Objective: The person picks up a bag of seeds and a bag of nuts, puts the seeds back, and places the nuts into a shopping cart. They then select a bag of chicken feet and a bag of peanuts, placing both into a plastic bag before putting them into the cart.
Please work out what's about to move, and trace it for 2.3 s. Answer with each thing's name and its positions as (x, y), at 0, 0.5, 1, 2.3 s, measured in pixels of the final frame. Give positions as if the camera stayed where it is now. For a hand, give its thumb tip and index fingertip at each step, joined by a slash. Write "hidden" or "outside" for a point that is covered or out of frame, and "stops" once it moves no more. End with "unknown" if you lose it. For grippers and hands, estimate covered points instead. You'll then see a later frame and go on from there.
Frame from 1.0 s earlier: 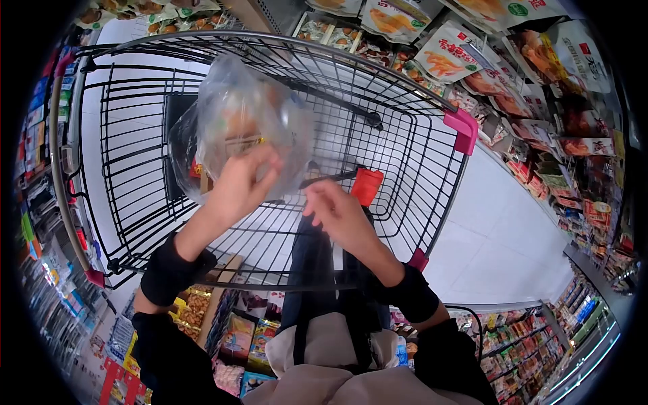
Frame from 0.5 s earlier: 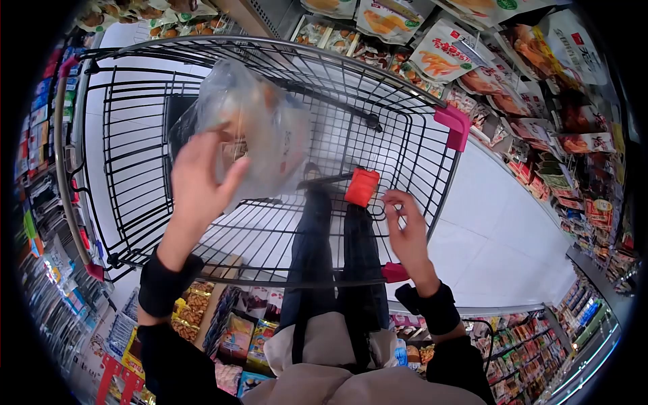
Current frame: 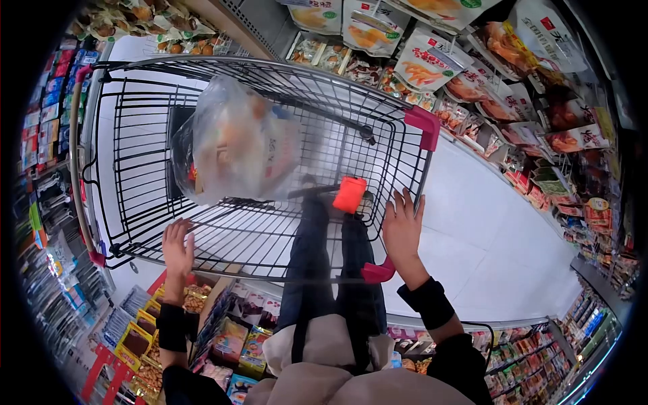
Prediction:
wire shopping cart with pink corners: (275, 172) (295, 179) (305, 194) (305, 254)
left hand: (191, 234)/(189, 225) (165, 256)/(166, 255) (189, 292)/(189, 285) (216, 343)/(211, 335)
right hand: (389, 214)/(392, 203) (413, 218)/(414, 211) (441, 239)/(444, 233) (472, 296)/(474, 292)

